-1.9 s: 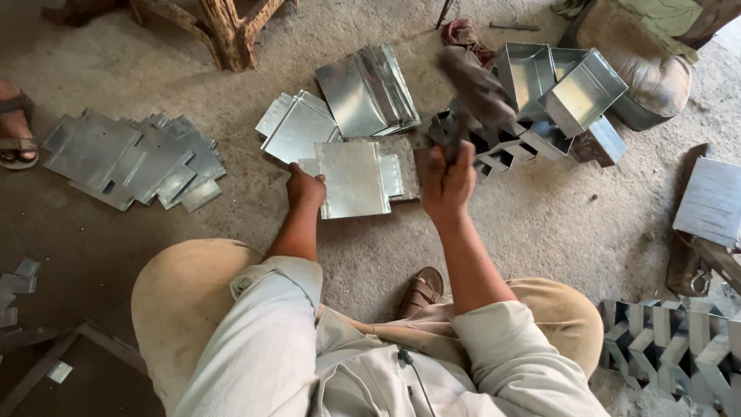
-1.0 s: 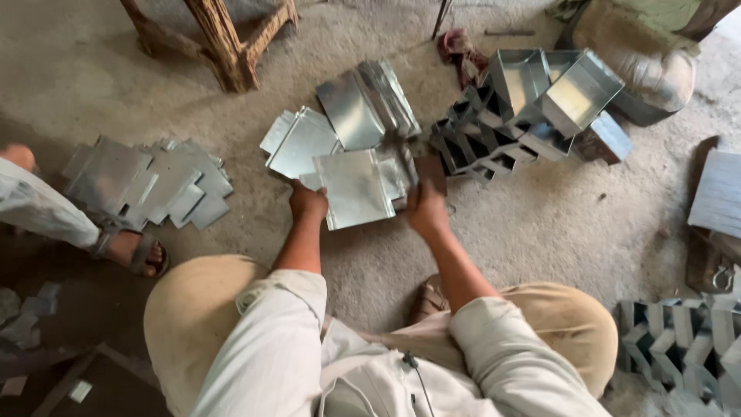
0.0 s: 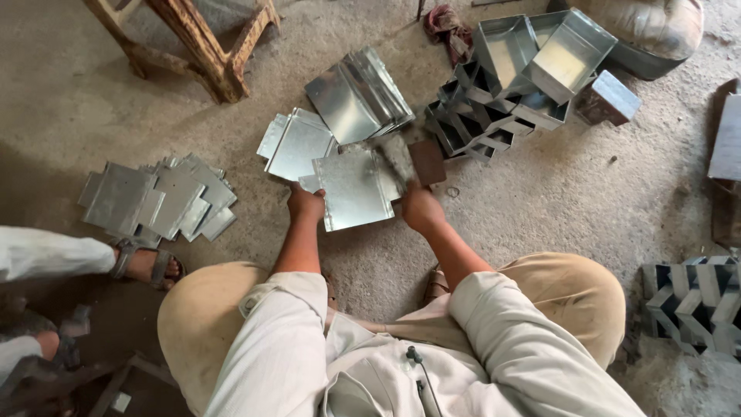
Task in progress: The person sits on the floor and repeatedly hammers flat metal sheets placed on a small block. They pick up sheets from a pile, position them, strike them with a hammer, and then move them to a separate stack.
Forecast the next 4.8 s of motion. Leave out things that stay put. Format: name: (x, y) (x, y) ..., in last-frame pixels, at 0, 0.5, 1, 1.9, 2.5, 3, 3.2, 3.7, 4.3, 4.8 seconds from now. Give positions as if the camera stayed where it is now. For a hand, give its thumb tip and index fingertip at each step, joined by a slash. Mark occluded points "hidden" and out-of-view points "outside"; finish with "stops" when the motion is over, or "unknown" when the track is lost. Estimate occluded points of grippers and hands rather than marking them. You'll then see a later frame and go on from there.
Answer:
metal hammer: (398, 168) (407, 154) (425, 130) (416, 178) (443, 182) (453, 98) (480, 116) (406, 162) (443, 141) (415, 148)
notched metal sheet: (353, 189) (353, 191) (353, 193) (350, 196) (366, 170) (347, 190) (334, 179) (335, 180) (336, 181) (339, 185)
left hand: (321, 194)/(294, 182) (322, 193)/(296, 181) (323, 195)/(296, 182) (319, 193)/(293, 186) (321, 188)/(339, 174) (328, 201)/(313, 195) (313, 191)/(290, 192) (313, 193)/(285, 188) (312, 195)/(287, 193) (314, 200)/(292, 194)
right hand: (404, 190)/(410, 180) (405, 176)/(412, 173) (409, 159)/(417, 157) (411, 189)/(417, 197) (435, 192)/(434, 201) (430, 152)/(439, 150) (460, 145)/(463, 137) (410, 190)/(414, 180) (433, 172)/(435, 167) (417, 179)/(422, 172)

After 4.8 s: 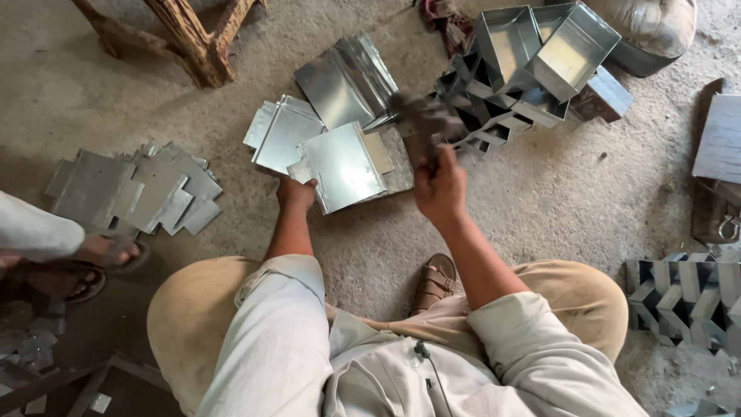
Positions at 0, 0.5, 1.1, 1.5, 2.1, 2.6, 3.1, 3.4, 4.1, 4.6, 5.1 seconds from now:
metal hammer: (427, 134) (425, 134) (447, 122) (403, 152) (417, 134) (413, 135) (402, 150) (454, 146) (396, 168) (407, 156) (420, 150)
notched metal sheet: (342, 167) (343, 167) (346, 167) (346, 167) (348, 170) (348, 171) (348, 172) (348, 172) (351, 174) (354, 176) (353, 182)
left hand: (315, 181)/(292, 172) (316, 183)/(295, 171) (319, 178)/(297, 170) (318, 178)/(299, 174) (320, 182)/(298, 175) (317, 183)/(279, 164) (318, 183)/(274, 155) (318, 185)/(277, 157) (319, 187)/(280, 160) (323, 190)/(297, 164) (324, 191)/(286, 164)
right hand: (427, 167)/(432, 161) (425, 166)/(429, 151) (433, 157)/(439, 150) (409, 183)/(415, 167) (420, 164)/(424, 151) (412, 166)/(417, 154) (406, 179)/(411, 164) (413, 163)/(422, 152) (408, 189)/(409, 175) (401, 185)/(411, 173) (410, 171)/(419, 159)

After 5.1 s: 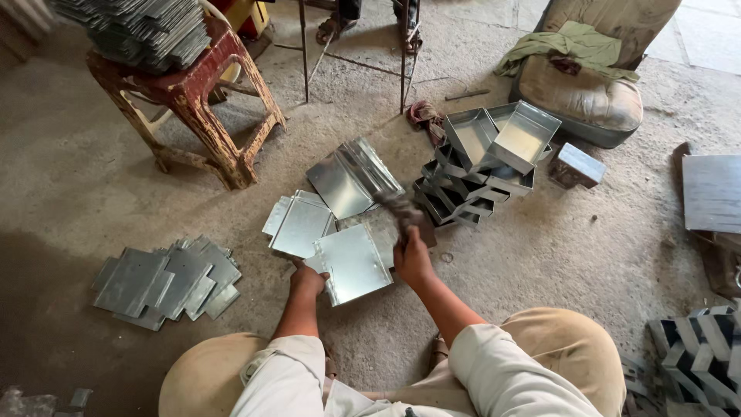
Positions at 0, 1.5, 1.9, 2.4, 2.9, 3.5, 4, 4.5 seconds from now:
metal hammer: (403, 222) (373, 210) (404, 235) (403, 241) (406, 245) (405, 238) stops
notched metal sheet: (352, 263) (348, 259) (342, 256) (332, 238) (311, 233) (284, 245) (274, 249) (209, 244)
left hand: (326, 276)/(290, 257) (323, 273)/(286, 256) (313, 262)/(302, 268) (285, 242)/(288, 253) (273, 240)/(280, 246) (259, 245)/(268, 253) (253, 248)/(264, 256) (200, 260)/(216, 259)
right hand: (398, 242)/(403, 230) (383, 239)/(388, 228) (402, 259)/(405, 262) (407, 259)/(417, 262) (417, 255)/(422, 252) (414, 257)/(419, 248) (412, 259)/(419, 249) (410, 247)/(419, 238)

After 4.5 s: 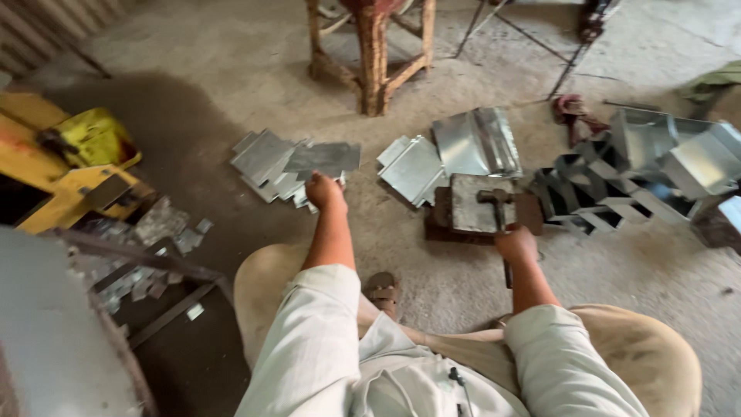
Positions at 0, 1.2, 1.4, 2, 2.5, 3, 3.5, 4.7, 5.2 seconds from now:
notched metal sheet: (322, 159) (281, 184) stops
notched metal sheet: (412, 170) (412, 170) (417, 160) (417, 161) (418, 160) (415, 155) (414, 155) (424, 194) (457, 228)
left hand: (312, 168)/(323, 174) (408, 198)/(404, 203) (411, 196)/(398, 200) (406, 192)/(389, 197) (414, 196)/(395, 205) (407, 195)/(403, 202) (395, 195)/(394, 204) (373, 186)/(380, 195) (411, 201)/(406, 203)
right hand: (497, 231)/(509, 227) (518, 241)/(521, 233) (516, 240)/(519, 232) (510, 244)/(514, 236) (512, 243)/(515, 235) (511, 247)/(514, 235) (511, 244)/(514, 235) (491, 244)/(489, 252) (505, 271)/(513, 257)

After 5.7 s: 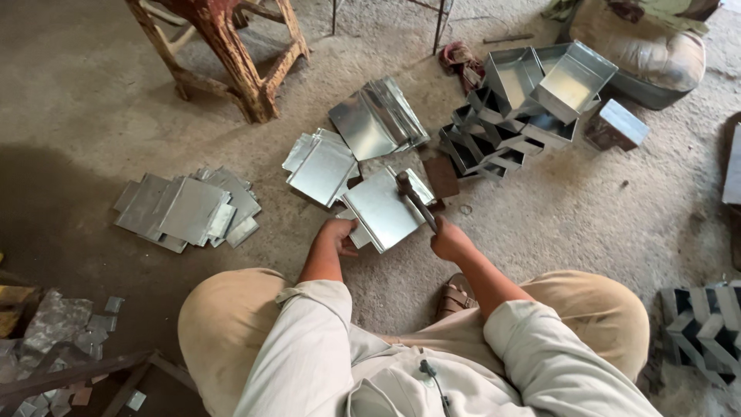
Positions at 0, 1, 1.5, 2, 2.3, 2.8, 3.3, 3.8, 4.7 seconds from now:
metal hammer: (417, 202) (410, 154) (407, 164) (414, 171) (452, 127) (449, 100) (422, 119) (415, 132) (424, 172)
notched metal sheet: (384, 208) (372, 205) stops
left hand: (358, 216)/(356, 225) (346, 212)/(319, 205) (344, 214)/(312, 198) (348, 209)/(318, 185) (349, 211)/(335, 193) (343, 214)/(335, 194) (347, 216)/(335, 196) (345, 215)/(334, 195) (340, 215)/(332, 195)
right hand: (435, 236)/(437, 222) (422, 195)/(425, 185) (418, 201)/(423, 187) (422, 206)/(428, 193) (436, 175)/(442, 169) (438, 164)/(443, 158) (428, 178)/(433, 168) (426, 185)/(431, 174) (431, 210)/(435, 200)

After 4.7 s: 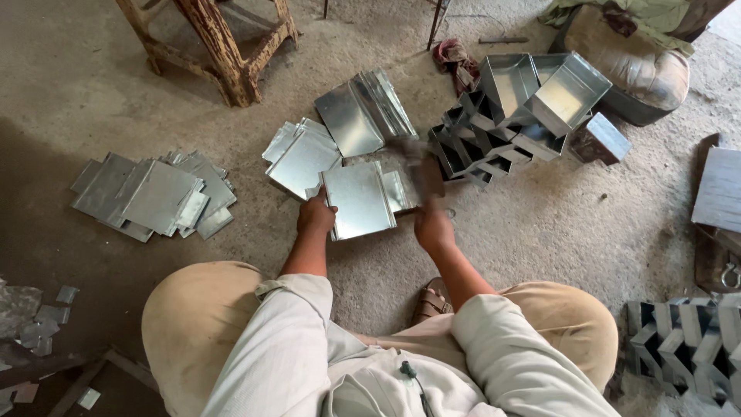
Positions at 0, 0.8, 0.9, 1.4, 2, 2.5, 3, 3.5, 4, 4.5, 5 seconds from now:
metal hammer: (418, 171) (398, 184) (404, 164) (397, 182) (404, 177) (400, 187) (397, 191) (418, 176) (443, 172) (460, 157) (443, 139)
right hand: (422, 210)/(427, 201) (407, 200)/(413, 199) (408, 187)/(415, 193) (402, 194)/(410, 204) (405, 191)/(412, 200) (407, 200)/(414, 207) (406, 209)/(415, 212) (417, 201)/(417, 200) (423, 191)/(423, 191) (431, 186)/(428, 189) (430, 184)/(431, 183)

